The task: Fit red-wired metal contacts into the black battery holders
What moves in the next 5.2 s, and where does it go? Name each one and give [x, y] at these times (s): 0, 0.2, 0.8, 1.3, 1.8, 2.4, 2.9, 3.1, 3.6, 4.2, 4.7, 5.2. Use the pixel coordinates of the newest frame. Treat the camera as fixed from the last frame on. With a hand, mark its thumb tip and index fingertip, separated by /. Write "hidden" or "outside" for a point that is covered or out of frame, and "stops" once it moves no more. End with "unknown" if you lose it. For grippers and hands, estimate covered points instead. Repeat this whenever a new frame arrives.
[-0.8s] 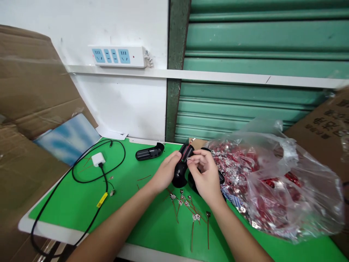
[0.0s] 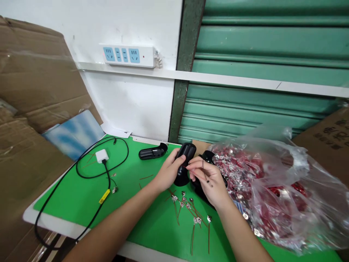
red-wired metal contact: [204, 171] [201, 168] [187, 167] [186, 169] [186, 169] [186, 167] [187, 166] [186, 169] [186, 166] [187, 167] [186, 167] hidden
left hand: [186, 156]/[187, 152] [189, 165]/[189, 153] [192, 173]/[188, 151] [192, 176]/[192, 151] [190, 176]/[192, 153] [188, 173]/[190, 150] [189, 166]/[193, 151] [188, 167]/[193, 156] [186, 163]/[188, 155] [186, 163]/[188, 155] [186, 163]/[188, 154] [186, 165]/[192, 153]
right hand: [190, 166]/[188, 166] [192, 161]/[194, 156] [193, 164]/[190, 158] [191, 166]/[189, 155] [192, 166]/[189, 158] [192, 166]/[187, 162] [192, 166]/[190, 164] [196, 165]/[195, 162] [190, 165]/[190, 169] [191, 166]/[189, 172] [195, 163]/[194, 158] [191, 166]/[198, 144]

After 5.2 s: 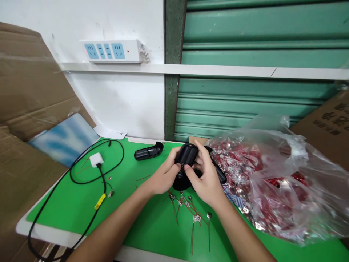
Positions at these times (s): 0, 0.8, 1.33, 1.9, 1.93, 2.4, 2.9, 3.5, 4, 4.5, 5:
black battery holder: [185, 164] [185, 165] [185, 164] [183, 165] [182, 164] [158, 145] [155, 144] [159, 147] [170, 168] [170, 167] [167, 160]
red-wired metal contact: hidden hidden hidden hidden hidden hidden hidden [159, 152] [171, 172] [173, 171] [170, 166]
red-wired metal contact: hidden hidden hidden hidden hidden [180, 191] [170, 196] [179, 190] [198, 169] [196, 172] [189, 162]
left hand: [182, 163]/[188, 150] [184, 163]/[189, 150] [185, 163]/[189, 151] [180, 161]/[186, 151] [179, 160]/[185, 150] [160, 142]/[156, 135] [157, 139]/[152, 135] [156, 141]/[161, 138] [173, 158]/[188, 159] [174, 159]/[188, 158] [171, 152]/[183, 152]
right hand: [186, 164]/[192, 140] [184, 165]/[191, 140] [185, 164]/[192, 141] [184, 165]/[194, 140] [184, 165]/[195, 140] [172, 184]/[167, 186] [170, 197]/[178, 203] [178, 186]/[183, 194] [198, 169]/[202, 176] [197, 167]/[201, 174] [189, 160]/[182, 158]

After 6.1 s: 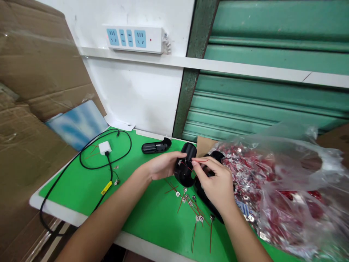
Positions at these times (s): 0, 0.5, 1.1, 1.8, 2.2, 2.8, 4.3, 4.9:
left hand: [190, 154]/[193, 162] [191, 155]/[196, 161] [189, 159]/[190, 159] [195, 163]/[194, 153] [194, 162]/[194, 152] [195, 164]/[195, 150] unknown
right hand: [195, 161]/[191, 163] [196, 160]/[192, 162] [193, 162]/[189, 163] [194, 164]/[201, 142] [193, 163]/[198, 144] [194, 164]/[199, 144] [210, 163]/[219, 145] [240, 154]/[244, 151]

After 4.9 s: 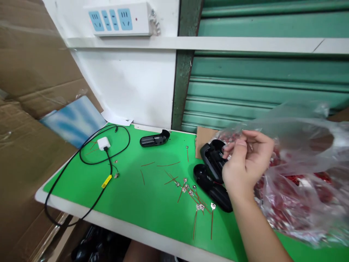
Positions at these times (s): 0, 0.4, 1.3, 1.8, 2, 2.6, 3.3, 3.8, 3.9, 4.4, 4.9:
black battery holder: [217, 157] [217, 157] [187, 163] [184, 149] [188, 155] [189, 159] [187, 154] stops
red-wired metal contact: hidden hidden hidden [211, 138] [208, 141] [194, 150] [193, 147] [188, 150] stops
right hand: [241, 138]/[245, 135] [238, 142]/[237, 134] [197, 157]/[183, 148] [208, 147]/[210, 136] [205, 143]/[208, 138] [194, 145]/[200, 146] [195, 148]/[196, 146] [193, 152]/[189, 145] [193, 152]/[189, 144] [192, 153]/[192, 144] [192, 153]/[188, 151]

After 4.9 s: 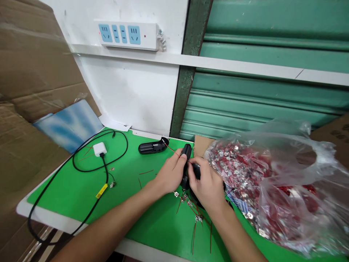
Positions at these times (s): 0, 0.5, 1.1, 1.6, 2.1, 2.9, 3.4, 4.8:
black battery holder: [185, 164] [187, 160] [191, 167] [192, 166] [193, 166] [175, 151] [168, 143] [168, 142]
red-wired metal contact: [189, 161] [190, 162] [191, 168] [190, 169] [190, 169] hidden hidden hidden
left hand: [186, 153]/[192, 153] [187, 158]/[192, 152] [191, 167]/[199, 158] [192, 167]/[197, 161] [192, 166]/[197, 160] [175, 147]/[178, 141] [168, 140]/[165, 132] [169, 139]/[166, 131]
right hand: [192, 163]/[188, 161] [191, 165]/[190, 167] [194, 164]/[201, 140] [193, 168]/[195, 144] [192, 166]/[196, 144] [195, 166]/[195, 147] [170, 190]/[170, 192] [176, 182]/[174, 184]

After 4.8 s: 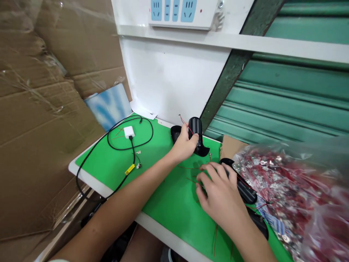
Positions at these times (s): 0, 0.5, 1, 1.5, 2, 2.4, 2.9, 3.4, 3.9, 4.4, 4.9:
black battery holder: [197, 137] [200, 139] [207, 149] [215, 162] [216, 165] [217, 165] [217, 166] [216, 165] [216, 165] [216, 163] [220, 160]
red-wired metal contact: hidden [198, 169] [237, 162] [237, 160] [234, 158] [232, 158] [230, 158] [227, 160] [227, 160] [224, 160] [223, 165]
left hand: [198, 133]/[195, 124] [200, 135]/[198, 127] [207, 146]/[209, 137] [218, 157]/[222, 150] [219, 159]/[222, 154] [219, 159]/[221, 155] [219, 159]/[222, 155] [220, 158]/[224, 157] [222, 158]/[225, 158] [218, 156]/[220, 153] [225, 161]/[223, 150]
right hand: [201, 179]/[198, 180] [204, 178]/[196, 177] [238, 159]/[237, 156] [236, 158]/[234, 154] [231, 160]/[232, 159] [230, 161]/[230, 160] [230, 161]/[228, 159] [229, 161]/[225, 159] [230, 161]/[225, 160] [227, 162]/[223, 161] [230, 163]/[240, 143]

